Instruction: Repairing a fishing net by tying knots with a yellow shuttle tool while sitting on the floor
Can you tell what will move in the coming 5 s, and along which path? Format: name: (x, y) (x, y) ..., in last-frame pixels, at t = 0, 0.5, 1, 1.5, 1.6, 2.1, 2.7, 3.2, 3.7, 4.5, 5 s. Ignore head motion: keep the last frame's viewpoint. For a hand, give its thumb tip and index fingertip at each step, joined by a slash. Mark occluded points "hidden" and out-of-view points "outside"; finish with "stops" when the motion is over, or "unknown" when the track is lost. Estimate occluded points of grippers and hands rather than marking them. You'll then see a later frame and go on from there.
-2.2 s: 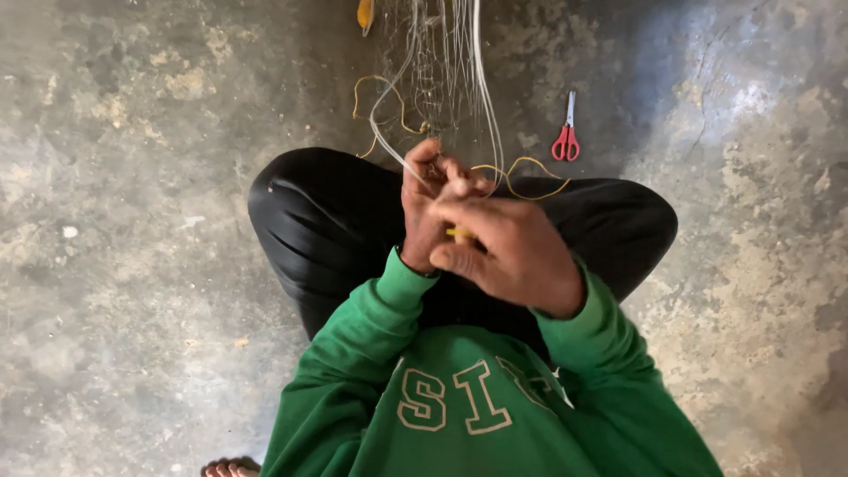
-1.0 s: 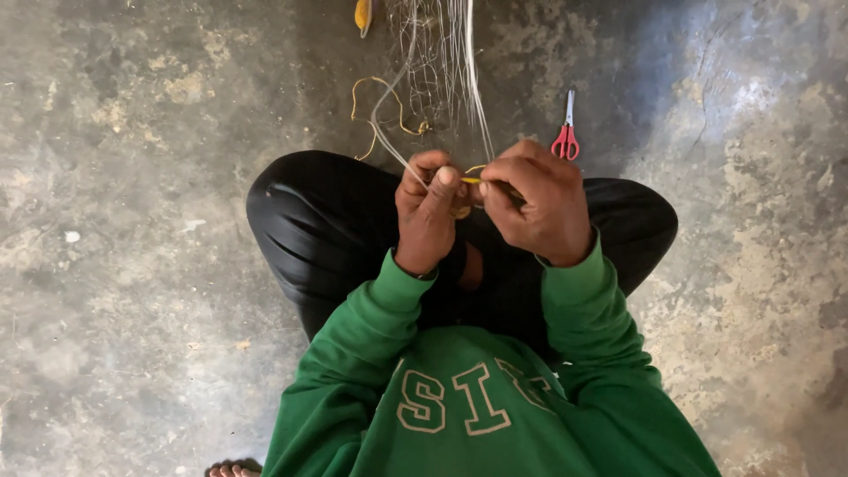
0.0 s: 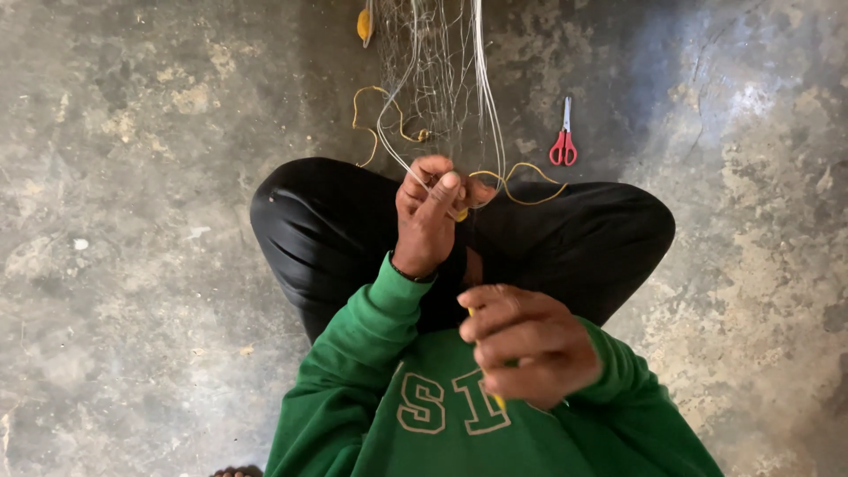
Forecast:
yellow netting shuttle: (485, 358) (549, 379) (640, 273) (551, 212) (554, 212) (547, 213) (536, 218) (567, 192) (502, 170) (508, 290) (458, 371)
white fishing net with cord and floats: (440, 85) (437, 85) (447, 86) (465, 79) (467, 79) (473, 81) (462, 81) (458, 82) stops
left hand: (454, 178)/(449, 169) (445, 176)/(442, 163) (438, 186)/(448, 183) (428, 175)/(436, 174) (424, 173)/(434, 174) (443, 181)/(447, 166) (432, 189)/(442, 190) (434, 195)/(443, 202) (440, 198)/(445, 197) (446, 190)/(456, 171) (461, 206)/(451, 165)
right hand: (485, 387)/(489, 382) (600, 460)/(608, 461) (649, 285)/(650, 258) (564, 197)/(553, 193) (567, 196)/(554, 195) (560, 198)/(547, 198) (548, 202)/(534, 203) (557, 195)/(565, 181) (502, 170)/(513, 167) (497, 326)/(499, 322) (462, 377)/(458, 358)

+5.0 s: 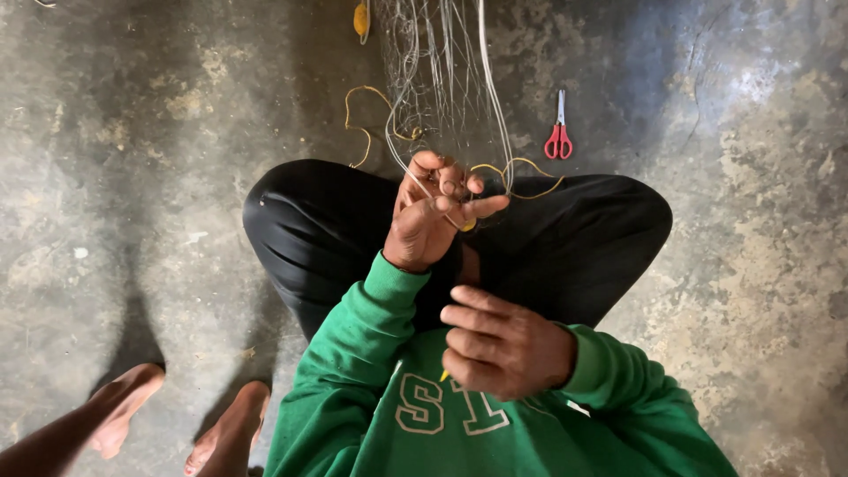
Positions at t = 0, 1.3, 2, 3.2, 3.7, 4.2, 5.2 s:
yellow netting shuttle: (449, 370) (535, 238) (538, 212) (558, 212) (557, 209) (551, 208) (581, 217)
left hand: (450, 203)/(437, 162) (439, 197)/(432, 161) (441, 202)/(444, 168) (416, 182)/(425, 176) (419, 182)/(428, 175) stops
right hand: (454, 375)/(450, 357) (543, 232)/(535, 202) (555, 196)/(542, 199) (581, 193)/(567, 194) (577, 191)/(566, 192) (571, 190)/(558, 191) (603, 217)/(596, 205)

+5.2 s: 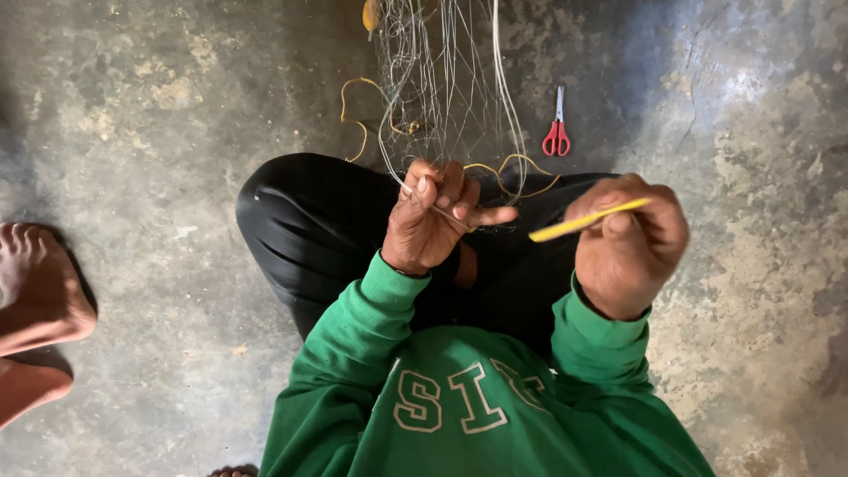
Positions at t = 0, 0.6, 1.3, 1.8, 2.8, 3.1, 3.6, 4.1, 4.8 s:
yellow netting shuttle: (588, 219) (502, 162) (475, 156) (467, 188) (504, 245) (614, 296) (732, 320) (524, 227) (482, 197)
white fishing net with cord and floats: (440, 82) (434, 85) (427, 80) (426, 73) (422, 71) (423, 66) (423, 66) (422, 72) (433, 72)
left hand: (424, 181)/(437, 178) (430, 185)/(440, 176) (438, 184)/(446, 178) (435, 179)/(443, 174) (417, 159)/(427, 158) (420, 167)/(430, 163) (420, 176)/(423, 177) (419, 183)/(429, 176) (435, 183)/(444, 180)
right hand: (612, 220)/(604, 207) (509, 162)/(521, 158) (477, 135)/(471, 119) (457, 160)/(454, 127) (520, 301)/(500, 264) (604, 309)/(605, 241) (716, 331)/(677, 318) (545, 229)/(530, 214) (484, 212)/(490, 179)

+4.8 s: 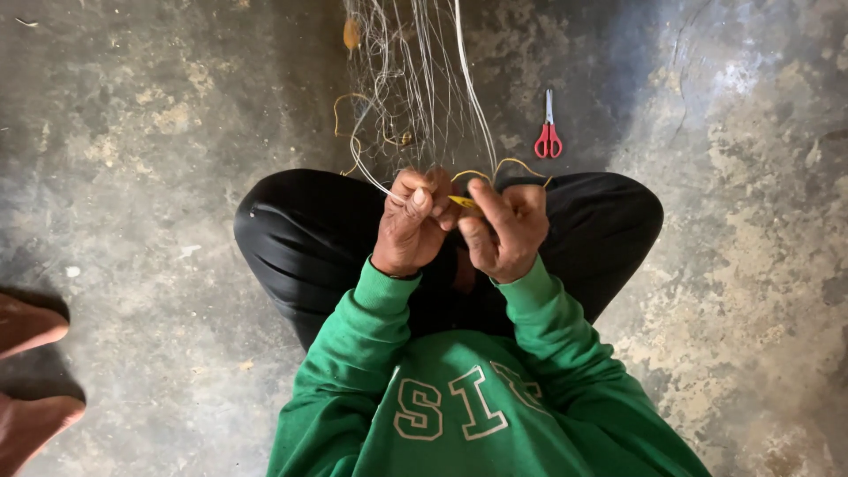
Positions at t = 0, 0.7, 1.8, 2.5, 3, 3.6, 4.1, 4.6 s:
yellow netting shuttle: (468, 203) (463, 229) (373, 398) (470, 247) (480, 187) (449, 208) (547, 351) (485, 360)
white fishing net with cord and floats: (413, 85) (419, 87) (412, 78) (406, 87) (409, 93) (418, 90) (412, 92) (413, 61)
left hand: (422, 191)/(431, 188) (432, 201)/(441, 198) (456, 204)/(427, 169) (430, 184)/(432, 196) (430, 178)/(434, 196) (443, 181)/(451, 188) (423, 174)/(438, 169) (475, 226)/(452, 182)
right hand: (470, 217)/(474, 184) (461, 233)/(466, 216) (390, 377)/(390, 376) (483, 245)/(485, 238) (493, 184)/(495, 194) (460, 202)/(455, 192) (540, 350)/(522, 344) (494, 357)/(472, 355)

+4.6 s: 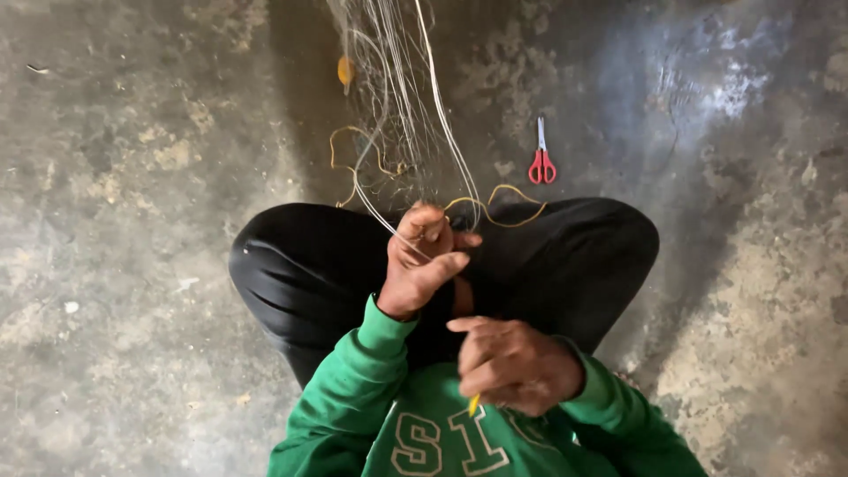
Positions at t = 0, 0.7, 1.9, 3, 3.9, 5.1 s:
yellow netting shuttle: (476, 400) (489, 246) (541, 291) (472, 228) (438, 240) (456, 357)
white fishing net with cord and floats: (398, 103) (386, 90) (389, 61) (384, 42) (392, 51) (386, 56)
left hand: (465, 260)/(439, 218) (457, 244)/(431, 237) (453, 246)/(440, 244) (426, 237)/(428, 235) (428, 230)/(430, 226) (442, 241)/(434, 223)
right hand: (484, 398)/(463, 395) (492, 239)/(490, 238) (536, 318)/(523, 293) (470, 226)/(482, 230) (448, 239)/(441, 230) (446, 416)/(441, 406)

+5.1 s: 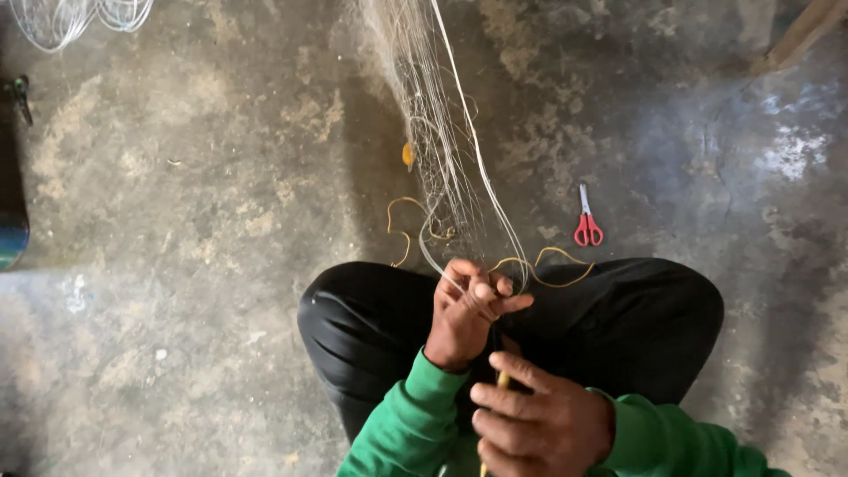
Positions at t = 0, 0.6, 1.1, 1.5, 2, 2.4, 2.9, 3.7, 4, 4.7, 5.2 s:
yellow netting shuttle: (498, 400) (542, 303) (545, 284) (564, 278) (566, 274) (563, 274) (565, 270) (564, 267) (554, 268) (565, 428) (511, 425)
white fishing net with cord and floats: (435, 135) (440, 150) (437, 144) (442, 155) (445, 154) (442, 153) (449, 150) (449, 141) (449, 144) (437, 156) (437, 154)
left hand: (484, 289)/(476, 272) (465, 284)/(469, 288) (454, 282)/(457, 289) (447, 281)/(450, 283) (441, 277)/(445, 279) (443, 279)/(446, 282) (446, 275)/(452, 280) (459, 278)/(461, 281) (461, 279)/(460, 288) (465, 280)/(464, 290) (497, 297)/(474, 281)
right hand: (489, 463)/(484, 451) (547, 289)/(537, 287) (552, 265)/(543, 266) (574, 259)/(559, 260) (577, 256)/(563, 256) (573, 252)/(559, 255) (573, 247)/(561, 248) (571, 247)/(560, 249) (561, 246)/(550, 249) (572, 427)/(560, 427) (522, 425)/(509, 424)

